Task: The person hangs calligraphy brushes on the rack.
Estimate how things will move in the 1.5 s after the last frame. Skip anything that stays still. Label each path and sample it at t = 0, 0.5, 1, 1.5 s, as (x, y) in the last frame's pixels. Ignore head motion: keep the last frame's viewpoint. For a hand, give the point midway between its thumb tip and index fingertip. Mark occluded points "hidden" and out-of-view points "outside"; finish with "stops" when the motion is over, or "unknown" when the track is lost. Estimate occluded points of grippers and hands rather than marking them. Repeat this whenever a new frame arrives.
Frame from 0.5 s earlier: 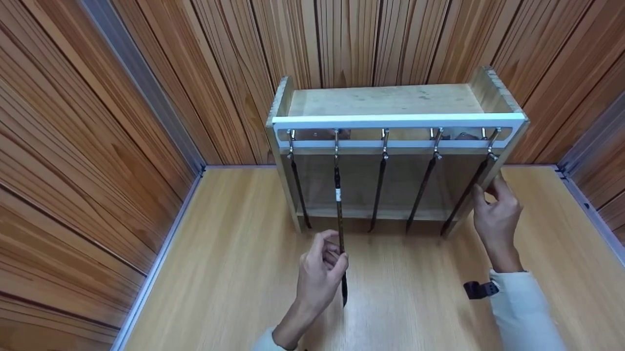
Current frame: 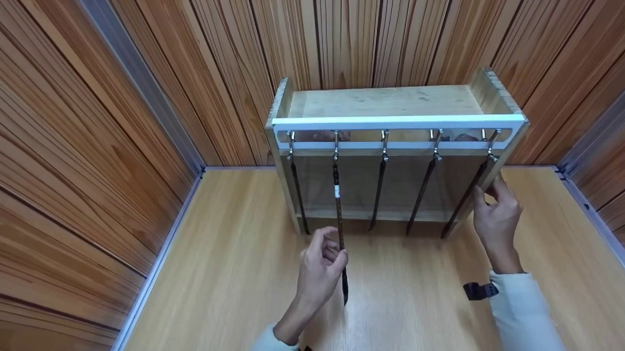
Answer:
dark calligraphy brush with white label: (340, 227) (338, 220) (338, 210) (340, 202)
left hand: (347, 242) (344, 234) (345, 229) (344, 222)

